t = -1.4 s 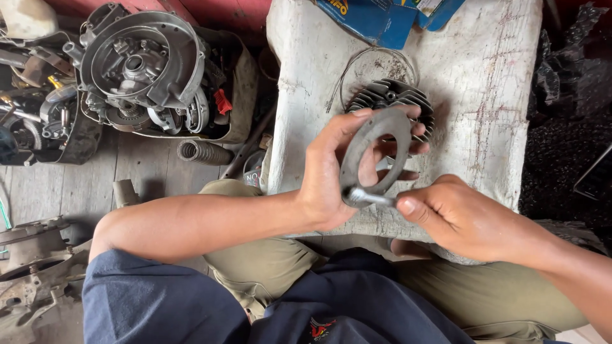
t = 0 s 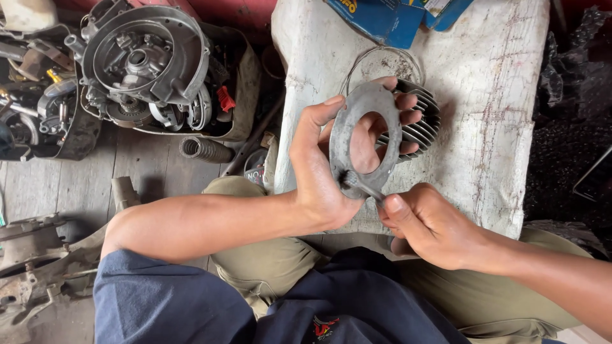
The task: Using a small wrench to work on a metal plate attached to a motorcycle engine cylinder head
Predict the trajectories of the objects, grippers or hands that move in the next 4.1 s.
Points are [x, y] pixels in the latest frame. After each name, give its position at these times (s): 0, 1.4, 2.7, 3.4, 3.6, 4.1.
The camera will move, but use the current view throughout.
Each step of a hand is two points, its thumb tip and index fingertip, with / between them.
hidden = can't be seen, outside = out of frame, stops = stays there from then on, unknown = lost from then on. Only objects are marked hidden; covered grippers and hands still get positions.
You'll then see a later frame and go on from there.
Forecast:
flat grey metal ring plate: [366, 140] [393, 152] [400, 157] [398, 161] stops
toothbrush with clear and purple handle: [380, 198] [410, 180] [406, 175] [433, 158] [435, 151] [402, 177]
left hand: [335, 101]/[397, 82] [376, 104]/[445, 111] [390, 94]/[448, 121] [385, 91]/[450, 125] [387, 90]/[451, 124] [383, 92]/[444, 126]
right hand: [388, 200]/[420, 229] [418, 183]/[440, 218] [410, 176]/[424, 210] [434, 155]/[459, 207] [438, 152]/[463, 205] [400, 180]/[436, 220]

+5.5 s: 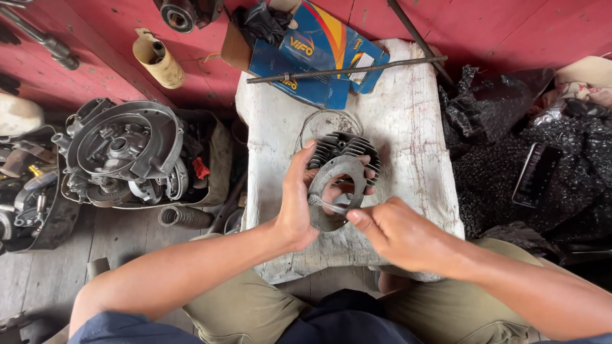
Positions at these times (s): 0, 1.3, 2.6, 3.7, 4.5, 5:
flat grey metal ring plate: [337, 193] [338, 191] [335, 186] [337, 193] [337, 188] [313, 168]
toothbrush with clear and purple handle: [345, 212] [372, 177] [351, 211] [352, 213] [403, 149] [395, 163]
left hand: [312, 145]/[367, 161] [314, 138]/[371, 159] [307, 141]/[366, 155] [317, 144]/[369, 162] [312, 141]/[372, 155] [268, 130]/[344, 128]
right hand: [353, 206]/[377, 249] [380, 177]/[404, 217] [353, 213]/[389, 241] [354, 215]/[390, 240] [411, 158]/[441, 196] [402, 168]/[419, 205]

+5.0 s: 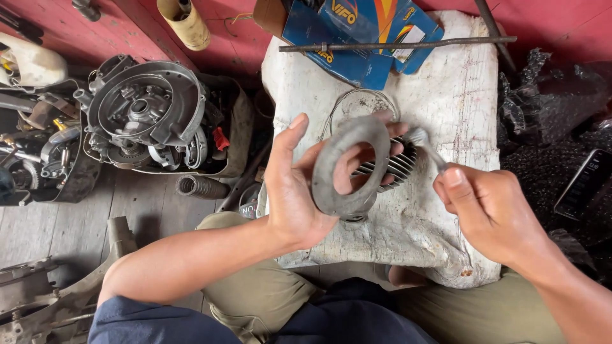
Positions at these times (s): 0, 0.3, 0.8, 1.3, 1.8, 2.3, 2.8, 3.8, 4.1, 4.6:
flat grey metal ring plate: [351, 166] [336, 159] [363, 182] [369, 182] [368, 180] [331, 151] [346, 174] [340, 171] [344, 173] [337, 166]
toothbrush with clear and purple handle: [441, 164] [402, 187] [400, 196] [407, 188] [378, 227] [390, 217] [369, 240] [370, 235] [369, 231] [383, 234]
left hand: [304, 118]/[392, 122] [297, 117]/[365, 107] [333, 131]/[399, 140] [350, 130]/[412, 144] [348, 129]/[408, 151] [297, 121]/[362, 100] [326, 146]/[373, 131] [317, 138]/[362, 125] [322, 142]/[369, 128] [308, 132]/[368, 118]
right hand: [450, 173]/[461, 215] [409, 197]/[436, 230] [405, 204]/[427, 247] [413, 196]/[445, 241] [385, 230]/[412, 254] [397, 224]/[417, 247] [374, 245]/[398, 262] [375, 240]/[400, 260] [374, 236]/[393, 257] [387, 239]/[399, 251]

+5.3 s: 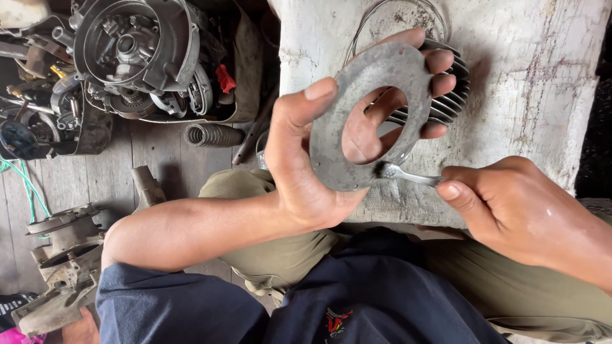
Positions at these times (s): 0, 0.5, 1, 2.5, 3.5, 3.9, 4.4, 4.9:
flat grey metal ring plate: [371, 117] [375, 125] [377, 125] [379, 133] [387, 143] [395, 154] [397, 164] [398, 160]
toothbrush with clear and purple handle: [432, 181] [422, 190] [421, 189] [395, 201] [459, 120] [433, 146] [418, 172] [449, 139]
left hand: [326, 85]/[423, 39] [339, 91]/[422, 52] [346, 89]/[422, 56] [352, 92]/[426, 64] [363, 100]/[441, 71] [389, 108]/[445, 89] [389, 114]/[451, 106] [391, 110]/[454, 105]
right hand: [443, 187]/[472, 212] [428, 196]/[465, 221] [428, 193]/[459, 217] [401, 209]/[433, 232] [467, 130]/[505, 174] [438, 154]/[474, 194] [428, 181]/[430, 194] [456, 146]/[455, 177]

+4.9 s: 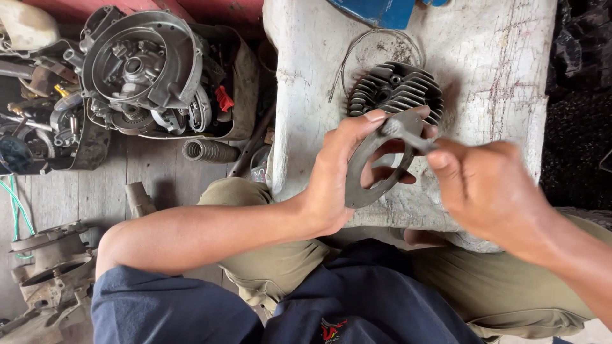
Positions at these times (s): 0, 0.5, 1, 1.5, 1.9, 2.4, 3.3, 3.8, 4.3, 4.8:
flat grey metal ring plate: [382, 160] [383, 158] [379, 153] [395, 166] [396, 167] [475, 178] [386, 166] [379, 175] [379, 182] [377, 160]
toothbrush with clear and purple handle: [427, 146] [430, 145] [426, 140] [514, 82] [516, 100] outside [450, 154] [404, 202] [397, 208] [395, 198]
left hand: [375, 115]/[428, 113] [372, 114]/[429, 108] [368, 107]/[424, 103] [366, 107]/[435, 106] [372, 107]/[440, 105] [381, 100]/[463, 117] [378, 110]/[446, 112] [379, 127]/[441, 119] [374, 132]/[441, 127] [375, 110]/[435, 109]
right hand: [433, 151]/[435, 180] [435, 151]/[455, 203] [433, 148]/[443, 167] [489, 115]/[503, 160] [459, 136]/[459, 153] [538, 114]/[521, 124] [462, 162]/[491, 190] [412, 205]/[422, 229] [405, 212]/[414, 233] [403, 200]/[418, 219]

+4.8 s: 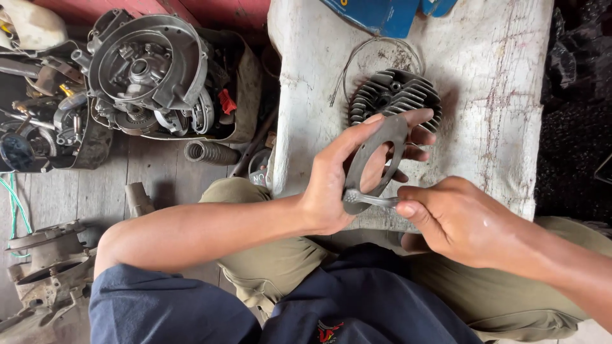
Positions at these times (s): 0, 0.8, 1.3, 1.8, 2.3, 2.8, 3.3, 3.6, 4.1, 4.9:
flat grey metal ring plate: [375, 164] [375, 159] [369, 152] [373, 153] [390, 161] [381, 170] [386, 175] [402, 165] [388, 153] [412, 157]
toothbrush with clear and purple handle: [392, 203] [418, 150] [439, 136] [440, 146] [434, 170] [441, 158] [439, 179] [484, 145] [462, 168] [558, 102]
left hand: [373, 116]/[431, 116] [372, 112]/[431, 110] [376, 132]/[441, 120] [388, 166]/[441, 87] [402, 194]/[443, 111] [392, 219]/[435, 97] [399, 210]/[444, 119] [435, 204]/[434, 110] [444, 149]/[390, 124] [371, 78]/[440, 111]
right hand: [400, 205]/[415, 223] [424, 157]/[456, 194] [448, 142]/[480, 183] [447, 153]/[482, 185] [443, 175]/[461, 196] [449, 167]/[472, 194] [447, 187]/[467, 209] [489, 170]/[487, 210] [407, 221]/[424, 210] [474, 153]/[478, 169]

